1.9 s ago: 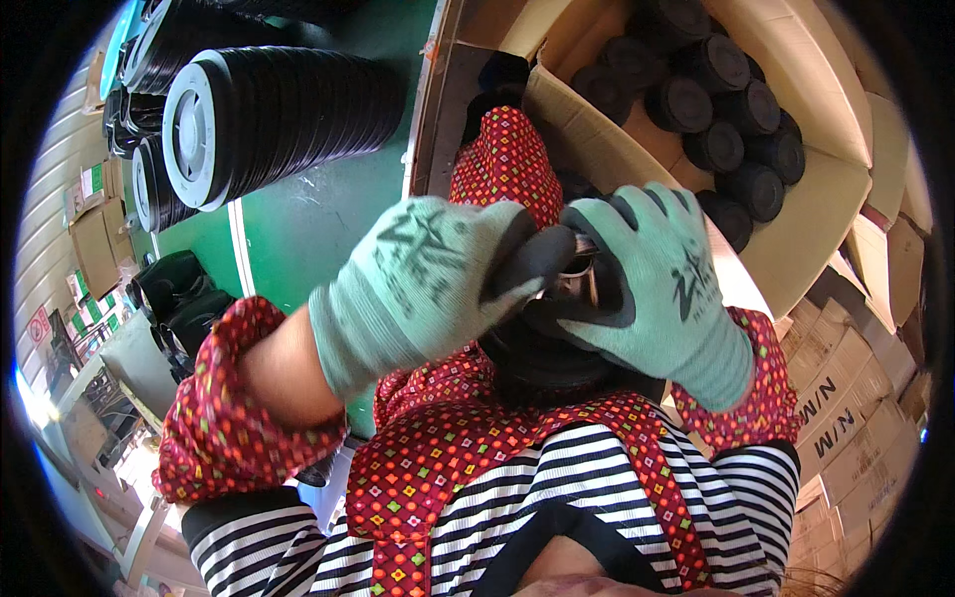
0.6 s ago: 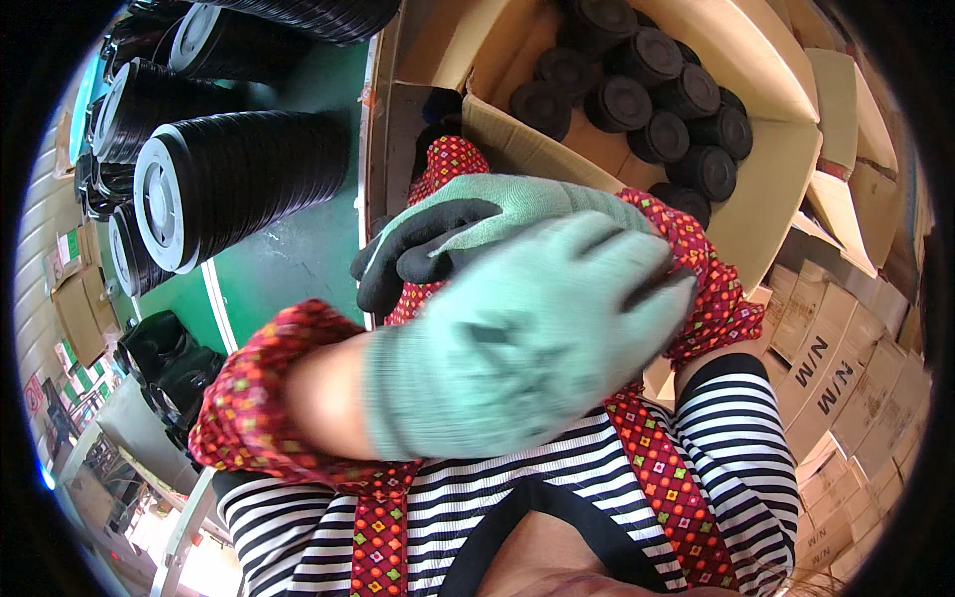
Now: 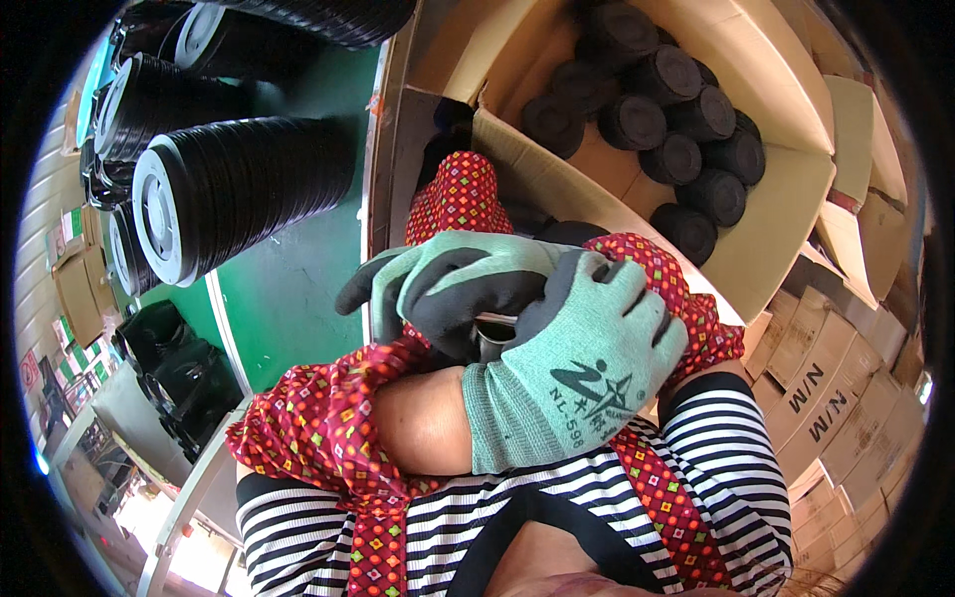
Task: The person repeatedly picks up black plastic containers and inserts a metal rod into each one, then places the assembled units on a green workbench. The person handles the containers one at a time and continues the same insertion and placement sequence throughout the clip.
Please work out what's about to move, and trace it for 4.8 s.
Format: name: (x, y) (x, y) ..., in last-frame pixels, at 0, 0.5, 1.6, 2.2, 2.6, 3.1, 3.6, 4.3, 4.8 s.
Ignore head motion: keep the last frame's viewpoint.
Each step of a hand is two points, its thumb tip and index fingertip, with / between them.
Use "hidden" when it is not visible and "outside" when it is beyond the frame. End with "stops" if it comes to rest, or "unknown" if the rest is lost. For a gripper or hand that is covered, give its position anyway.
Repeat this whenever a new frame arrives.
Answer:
black thermos jug: (466, 340) (466, 340) (472, 389) (299, 415) (131, 321) (128, 225) stops
metal T-handle wrench: (495, 328) (484, 323) (308, 269) (302, 290) stops
black thermos jug: hidden hidden hidden (142, 321) (142, 321) (142, 321) (135, 296) (253, 485) (357, 431)
left hand: (640, 371)/(648, 331) (559, 500)/(588, 463) (288, 320)/(294, 290) (355, 449)/(305, 410) (173, 303)/(174, 288) (157, 219)/(141, 258) (148, 270)/(139, 292) (297, 466)/(254, 472) (367, 373)/(380, 316)
right hand: (451, 331)/(398, 294) (489, 307)/(459, 272) (522, 364)/(511, 276) (376, 248)/(359, 242) (406, 286)/(386, 262) (392, 298)/(376, 284) (388, 301)/(371, 284) (277, 394)/(281, 349) (393, 433)/(374, 376)

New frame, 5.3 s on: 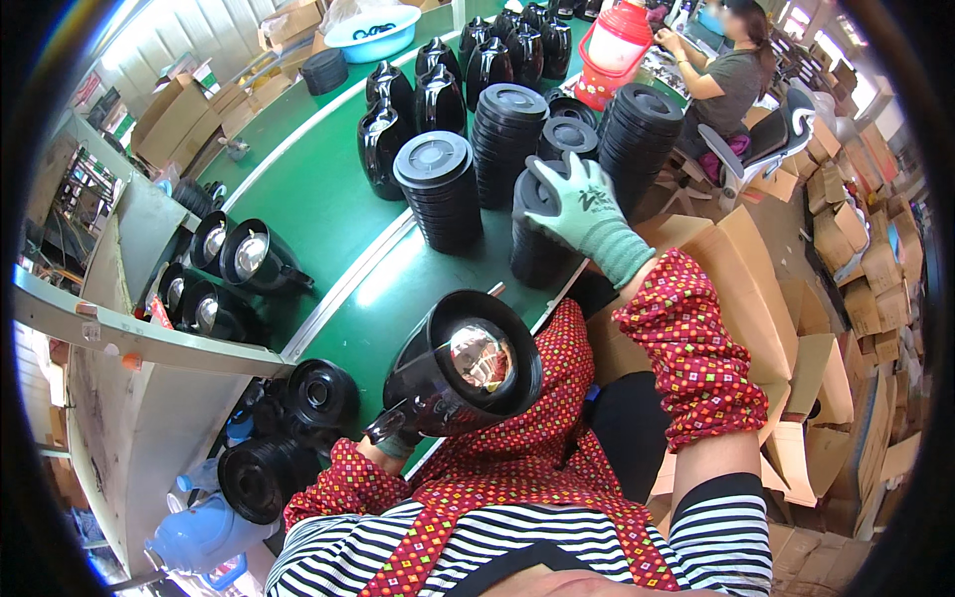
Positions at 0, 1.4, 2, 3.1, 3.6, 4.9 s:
metal T-handle wrench: (497, 290) (497, 290) (497, 290) (497, 290) (497, 290) (656, 357)
black thermos jug: (460, 366) (590, 420) (603, 432) (590, 399) (589, 392) (641, 403)
round black plastic base cap: (549, 191) (682, 439) (672, 433) (688, 428) (642, 390) (672, 372)
left hand: (474, 380)/(501, 361) (518, 396)/(515, 349) (533, 415)/(540, 364) (550, 373)/(561, 347) (544, 390)/(563, 361) (628, 393)/(651, 330)
right hand: (523, 219)/(533, 157) (677, 426)/(683, 354) (676, 380)/(629, 366) (648, 448)/(675, 376) (645, 377)/(637, 348) (641, 339)/(643, 315)

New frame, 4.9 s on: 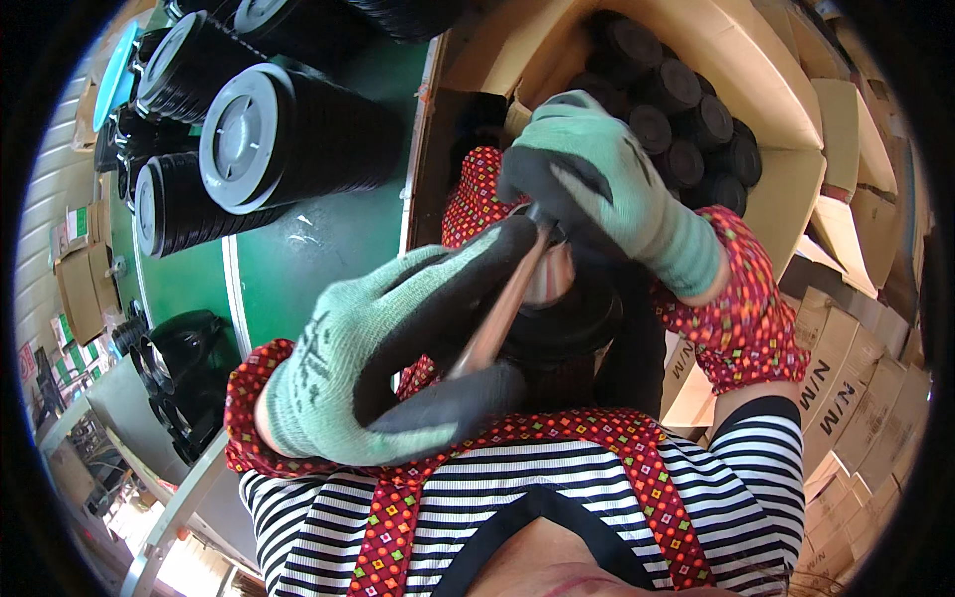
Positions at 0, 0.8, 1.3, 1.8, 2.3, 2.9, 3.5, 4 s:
metal T-handle wrench: (530, 276) (545, 281) (534, 269) (569, 291) (537, 267) (547, 247) (535, 239) (337, 262)
round black plastic base cap: (564, 309) (507, 314) (498, 305) (518, 326) (536, 346) (539, 326) (534, 304) (544, 296)
left hand: (482, 378)/(492, 231) (657, 413)/(701, 347) (629, 430)/(674, 370) (570, 353)/(551, 199) (482, 321)/(515, 240) (494, 267)/(526, 212) (493, 247)/(500, 207) (325, 292)/(312, 285)
right hand: (529, 199)/(509, 160) (508, 293)/(477, 261) (510, 268)/(487, 239) (545, 296)/(531, 232) (528, 318)/(555, 245) (536, 306)/(589, 242) (519, 276)/(578, 226) (613, 181)/(587, 163)

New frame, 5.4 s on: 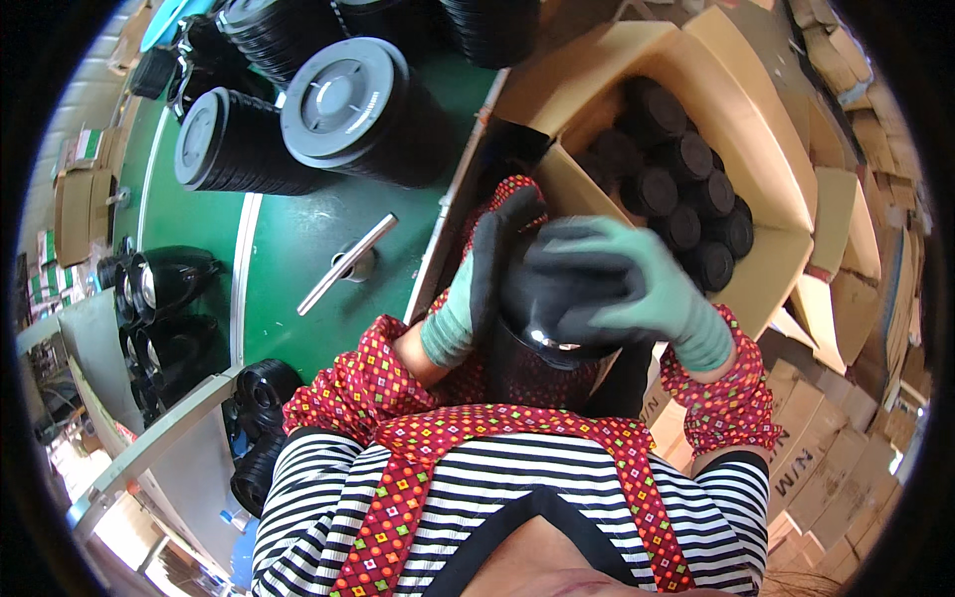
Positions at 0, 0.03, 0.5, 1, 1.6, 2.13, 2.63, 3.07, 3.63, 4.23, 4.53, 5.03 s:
black thermos jug: (549, 351) (547, 347) (495, 375) (495, 375) (495, 375) (557, 349) (614, 406) (621, 397) (566, 445) (547, 427) (552, 449) (553, 409)
round black plastic base cap: (567, 284) (579, 251) (509, 231) (437, 214) (383, 203) (349, 197) stops
round black plastic base cap: (269, 388) (269, 388) (269, 388) (284, 386) (302, 326) (566, 303) (689, 415) (708, 419) (661, 530) (675, 388) (691, 431) (687, 391)
left hand: (494, 215)/(530, 193) (499, 218)/(528, 192) (391, 371)/(375, 329) (316, 393)/(295, 390) (369, 380)/(329, 338) (539, 402)/(511, 267) (518, 372)/(544, 326) (545, 314)/(561, 275) (536, 388)/(578, 335) (473, 384)/(436, 285) (470, 389)/(460, 319) (467, 355)/(457, 298)
right hand: (568, 336)/(550, 245) (581, 309)/(563, 216) (487, 99)/(500, 56) (435, 263)/(386, 195) (261, 348)/(256, 239) (566, 328)/(535, 224) (686, 448)/(693, 334) (708, 429)/(721, 346) (620, 525)/(681, 486) (694, 356)/(648, 282) (671, 422)/(654, 319) (678, 360)/(642, 283)

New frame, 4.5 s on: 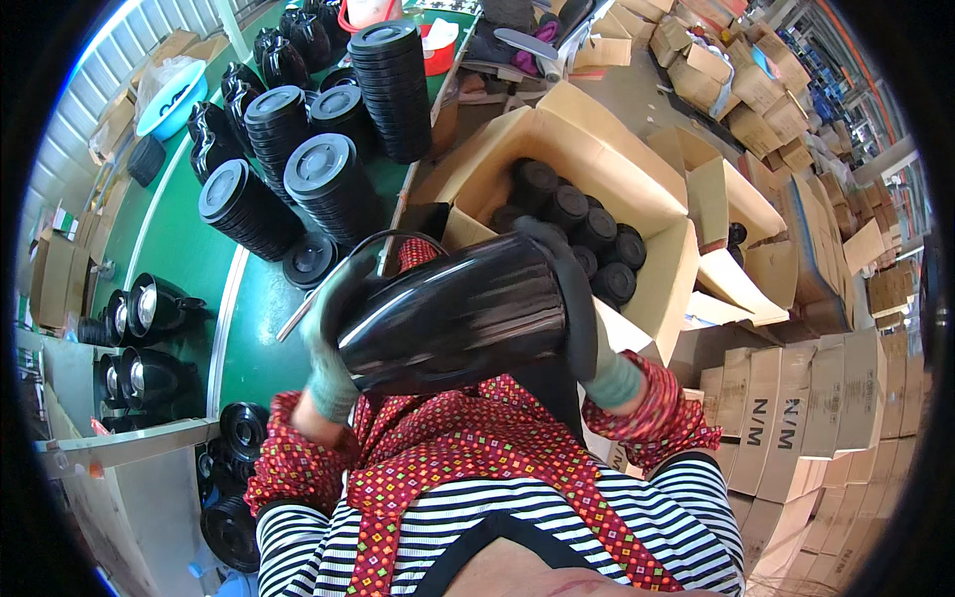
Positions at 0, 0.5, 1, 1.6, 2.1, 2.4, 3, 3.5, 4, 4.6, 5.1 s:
black thermos jug: (455, 316) (452, 302) (423, 340) (516, 281) (517, 289) (487, 299) (392, 376) (377, 317) (290, 347) (168, 173) (195, 166)
round black plastic base cap: (567, 298) (560, 290) (500, 341) (549, 322) (574, 311) (586, 306) (443, 390) (445, 318) (367, 282) hidden hidden
left hand: (403, 337)/(388, 276) (399, 321)/(386, 272) (423, 334)/(434, 290) (432, 318)/(408, 243) (503, 366)/(489, 299) (447, 362)/(414, 294) (400, 371)/(402, 328) (296, 302)/(352, 275) (243, 393)/(222, 347) (178, 152)/(152, 141) (186, 147)/(162, 148)
right hand: (551, 302)/(517, 256) (544, 273)/(506, 245) (512, 434)/(457, 356) (555, 283)/(560, 245) (592, 279)/(555, 254) (590, 267)/(550, 245) (510, 470)/(423, 429) (435, 381)/(391, 311) (370, 300)/(340, 249) (375, 335)/(359, 307) (383, 346)/(365, 323)

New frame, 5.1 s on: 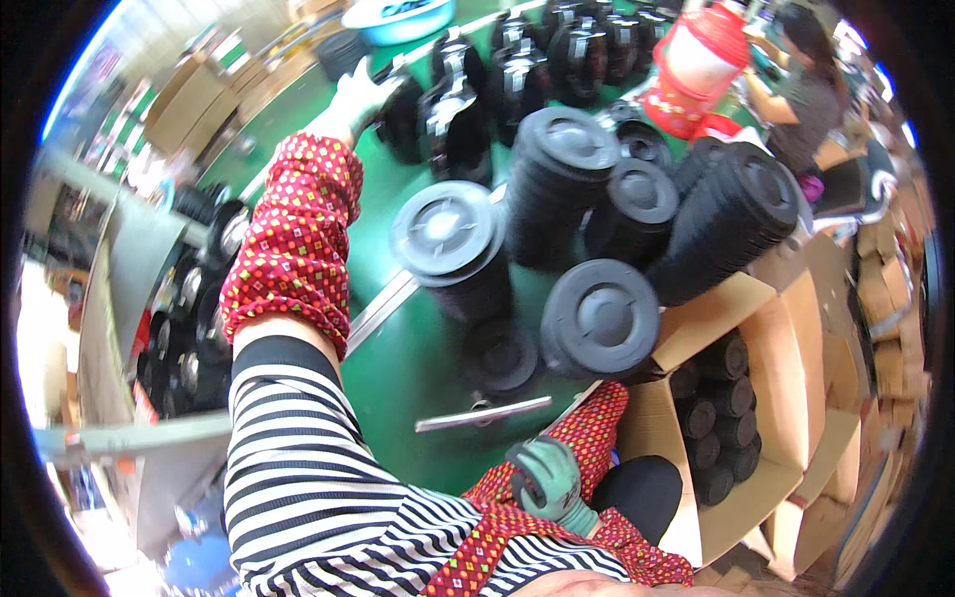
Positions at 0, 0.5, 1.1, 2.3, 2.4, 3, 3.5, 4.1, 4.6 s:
black thermos jug: hidden (282, 259) (409, 487) (468, 477) (470, 470) (526, 543) (563, 552) (569, 593) (563, 593)
round black plastic base cap: (604, 313) (604, 313) (604, 313) (598, 274) (599, 283) (604, 593) (651, 543) (651, 596) outside
left hand: (399, 82)/(365, 61) (305, 283)/(295, 244) (416, 525)/(440, 506) (440, 457)/(471, 430) (440, 456)/(472, 430) (514, 494)/(553, 473) (509, 521)/(519, 500) (521, 563)/(527, 519) (513, 547)/(532, 500)
right hand: (515, 483)/(514, 456) (520, 467)/(519, 449) (449, 488)/(456, 418) (558, 313)/(585, 232) (563, 315)/(588, 237) outside/(626, 554) (666, 539)/(654, 490) (678, 595)/(675, 520) outside/(684, 565)

